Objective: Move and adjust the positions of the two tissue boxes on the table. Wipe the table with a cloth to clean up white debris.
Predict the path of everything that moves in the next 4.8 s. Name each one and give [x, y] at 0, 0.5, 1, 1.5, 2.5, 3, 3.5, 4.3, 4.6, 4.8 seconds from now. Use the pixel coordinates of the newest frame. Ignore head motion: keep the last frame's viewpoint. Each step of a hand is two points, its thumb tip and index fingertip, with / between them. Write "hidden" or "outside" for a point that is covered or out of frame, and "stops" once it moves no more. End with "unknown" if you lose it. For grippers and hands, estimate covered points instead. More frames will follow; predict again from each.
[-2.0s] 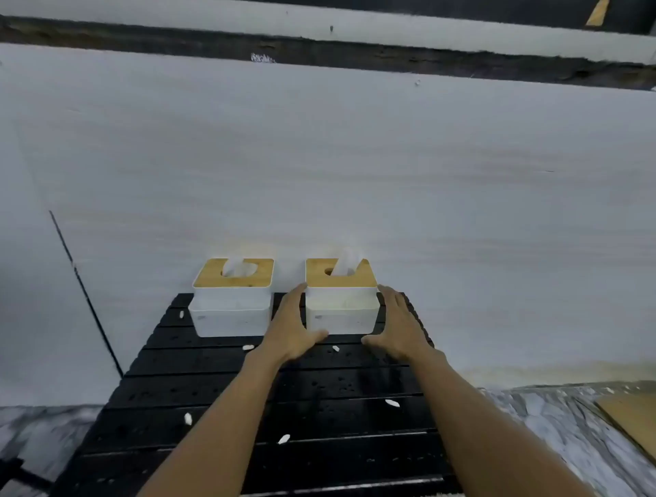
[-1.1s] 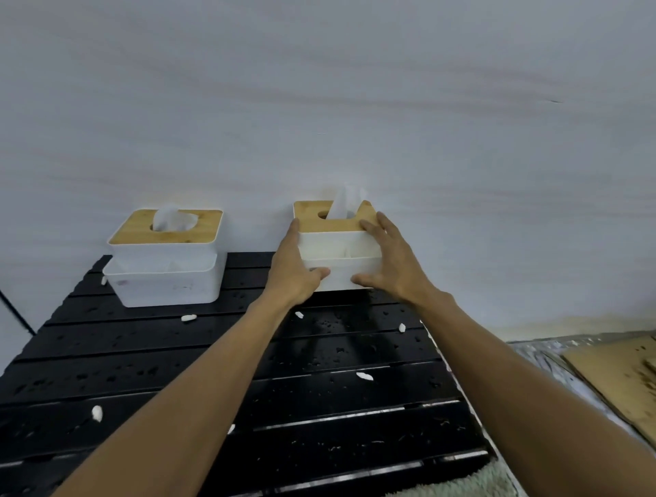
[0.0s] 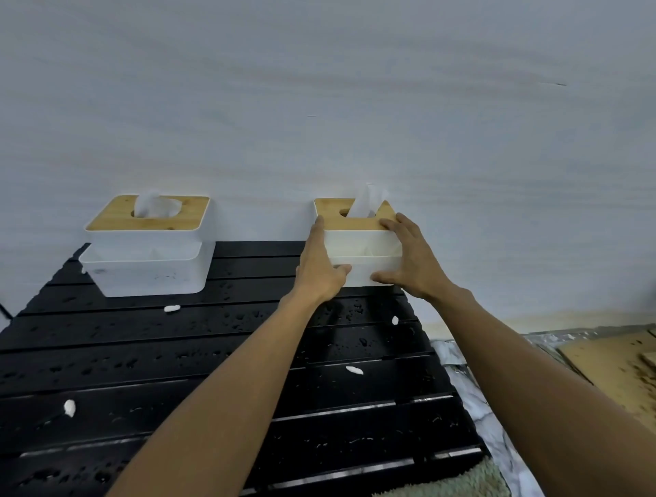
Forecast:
white tissue box with wooden lid: [149, 246] [149, 246] [149, 246] [149, 245] [261, 247] [267, 245] [272, 244] stops
pale green cloth: [456, 485] [456, 485] [456, 485] [456, 485] [456, 485] [456, 485] [456, 485] [456, 485] [456, 485] outside
left hand: [349, 268]/[318, 219] [280, 257]/[255, 214] [123, 272]/[68, 212] [137, 276]/[96, 218] [251, 273]/[213, 218] [262, 271]/[221, 217] [264, 275]/[223, 220] outside outside outside
right hand: [374, 280]/[384, 227] [340, 285]/[359, 222] [156, 293]/[182, 211] [166, 285]/[175, 222] [275, 284]/[283, 230] [287, 281]/[295, 227] [286, 292]/[302, 224] outside/[426, 457] outside outside/[432, 471]

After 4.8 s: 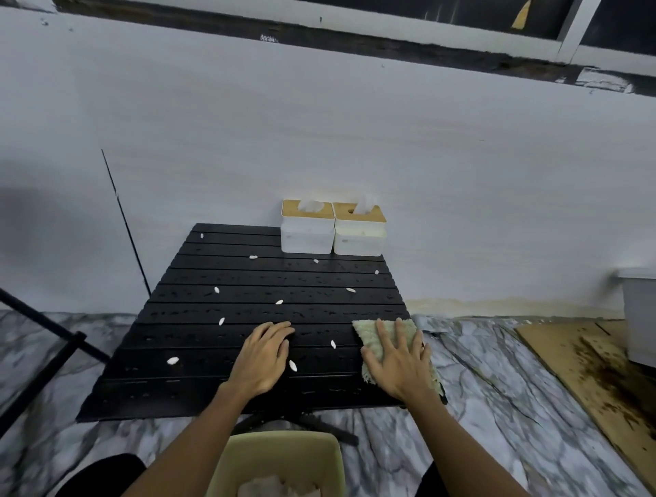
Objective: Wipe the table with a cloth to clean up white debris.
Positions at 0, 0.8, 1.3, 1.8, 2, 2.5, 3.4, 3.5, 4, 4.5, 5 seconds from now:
pale green cloth: [390, 349] [372, 363] [374, 336] [348, 321] [391, 334] [364, 312] [338, 306] [333, 306] [363, 293] [371, 302] [334, 301]
left hand: [286, 343]/[293, 329] [284, 338]/[290, 327] [275, 328]/[281, 311] [288, 313]/[285, 300] [286, 308]/[282, 296] [284, 301]/[281, 290] [284, 295]/[280, 284] [283, 295]/[279, 284] [283, 295]/[279, 283] [284, 294]/[280, 282] [283, 280]/[279, 269]
right hand: [363, 348]/[381, 322] [349, 352]/[357, 331] [362, 322]/[369, 305] [339, 321]/[341, 308] [380, 323]/[387, 312] [346, 302]/[351, 293] [323, 305]/[323, 293] [325, 301]/[330, 289] [360, 281]/[369, 279] [355, 294]/[360, 286] [329, 289]/[333, 282]

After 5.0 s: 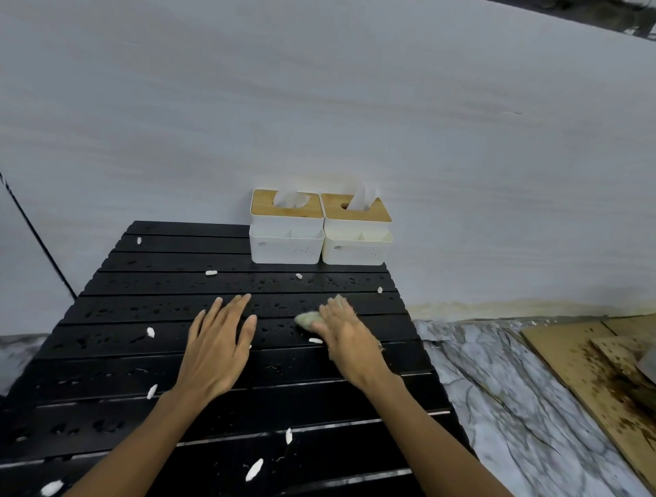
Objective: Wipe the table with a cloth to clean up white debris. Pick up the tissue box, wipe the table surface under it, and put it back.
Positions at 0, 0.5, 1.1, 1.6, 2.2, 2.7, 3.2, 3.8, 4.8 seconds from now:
pale green cloth: [323, 322] [350, 282] [361, 273] [352, 271] [244, 284] [269, 276] [318, 283] [348, 292] [360, 289]
small white debris piece: [298, 276] [298, 276] [298, 276] [298, 276] [245, 302] [253, 330] stops
small white debris piece: [379, 290] [379, 290] [379, 290] [379, 290] [252, 317] [247, 332] stops
left hand: [251, 322]/[247, 297] [243, 313]/[239, 291] [242, 311]/[239, 292] [241, 312]/[238, 293] [225, 317]/[225, 296] [218, 316]/[217, 287] [227, 305]/[225, 290] [257, 295]/[251, 270] [335, 255]/[341, 227]
right hand: [319, 324]/[323, 309] [365, 305]/[343, 294] [360, 281]/[354, 284] [354, 274]/[348, 282] [247, 290]/[242, 292] [262, 279]/[261, 293] [320, 272]/[313, 275] [353, 277]/[341, 280] [338, 301]/[348, 276]

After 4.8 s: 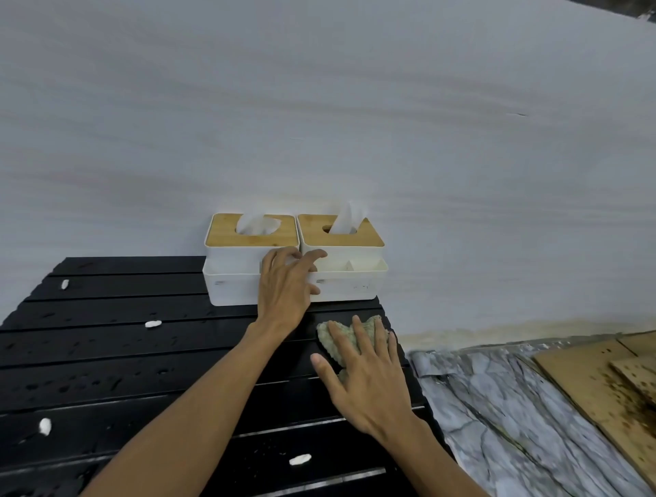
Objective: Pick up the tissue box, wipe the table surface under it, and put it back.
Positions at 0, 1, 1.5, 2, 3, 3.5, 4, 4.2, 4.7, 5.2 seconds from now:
cream tissue box with wooden lid: [343, 257] [330, 179] [337, 190] [335, 195] [339, 196] [366, 226] [349, 256] stops
pale green cloth: [346, 339] [334, 275] [333, 272] [325, 287] [352, 303] [359, 372] [360, 374] [360, 373] [361, 374] [356, 366]
left hand: [315, 291]/[321, 257] [294, 217]/[294, 168] [295, 226]/[297, 181] [298, 229]/[301, 191] [296, 231]/[303, 193] [325, 259]/[334, 225] [312, 284]/[323, 258] [316, 287]/[322, 258] [320, 294]/[321, 254] [253, 324]/[240, 259]
right hand: [318, 359]/[332, 320] [309, 277]/[313, 263] [305, 273]/[308, 257] [310, 297]/[311, 283] [347, 318]/[341, 302] [343, 403]/[344, 373] [342, 405]/[342, 369] [342, 406]/[344, 368] [343, 407]/[345, 369] [343, 393]/[343, 355]

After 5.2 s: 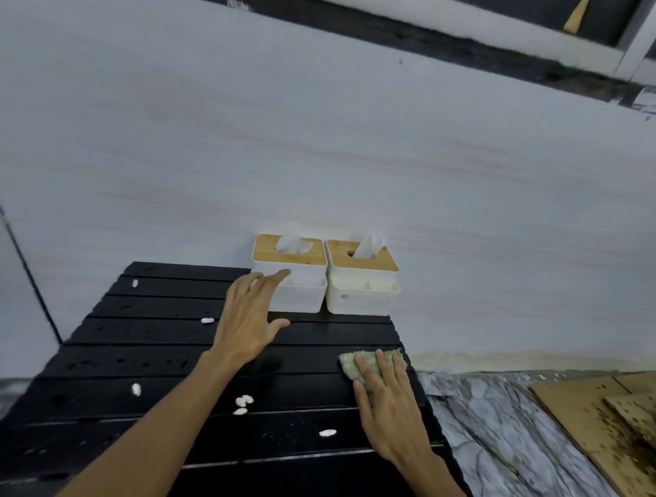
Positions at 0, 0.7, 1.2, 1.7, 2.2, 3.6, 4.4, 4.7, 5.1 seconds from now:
white tissue box with wooden lid: [290, 273] [290, 273] [290, 273] [278, 243] [271, 226] [278, 249] [293, 273] stops
pale green cloth: [371, 366] [359, 344] [320, 340] [291, 309] [262, 284] [257, 341] [266, 347] [264, 344] [221, 323]
left hand: [291, 325]/[287, 272] [277, 316]/[272, 274] [249, 299]/[270, 273] [247, 259]/[257, 235] [247, 244]/[246, 222] [249, 270]/[252, 254] [273, 296]/[269, 274] [237, 294]/[236, 267] [84, 370]/[97, 344]
right hand: [360, 386]/[360, 357] [345, 353]/[348, 335] [313, 358]/[308, 332] [282, 316]/[284, 301] [250, 293]/[251, 281] [265, 360]/[251, 339] [269, 371]/[258, 344] [263, 365]/[255, 337] [212, 334]/[216, 315]

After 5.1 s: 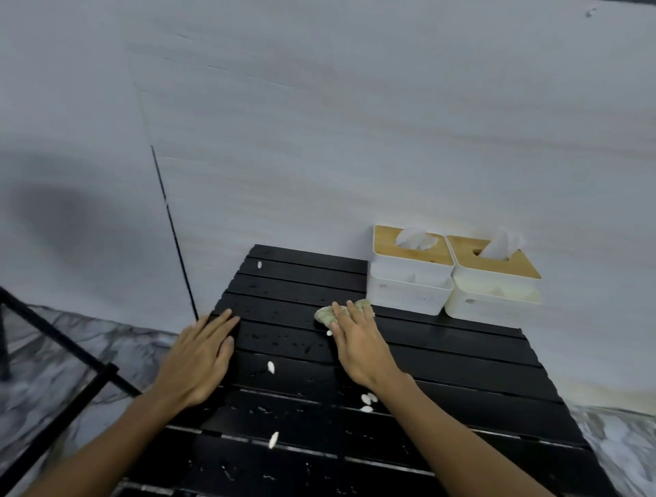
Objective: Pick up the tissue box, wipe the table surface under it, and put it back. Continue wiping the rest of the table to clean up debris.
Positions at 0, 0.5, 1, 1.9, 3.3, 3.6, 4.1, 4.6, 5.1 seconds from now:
pale green cloth: [341, 314] [332, 295] [304, 307] [313, 264] [266, 258] [237, 288] [255, 284] [236, 332] [247, 340]
small white debris piece: [259, 264] [259, 264] [259, 264] [259, 264] [259, 264] [258, 317] [262, 372] stops
left hand: [232, 341]/[237, 318] [227, 345]/[233, 314] [224, 342]/[228, 310] [225, 341]/[227, 310] [228, 338]/[221, 306] [224, 339]/[203, 309] [216, 353]/[203, 318] [211, 393]/[195, 347] [212, 396]/[204, 357]
right hand: [334, 324]/[335, 304] [335, 298]/[327, 290] [310, 317]/[301, 302] [318, 260]/[308, 266] [267, 257]/[257, 258] [243, 299]/[232, 288] [254, 290]/[248, 286] [253, 333]/[233, 337] [253, 358]/[238, 344]

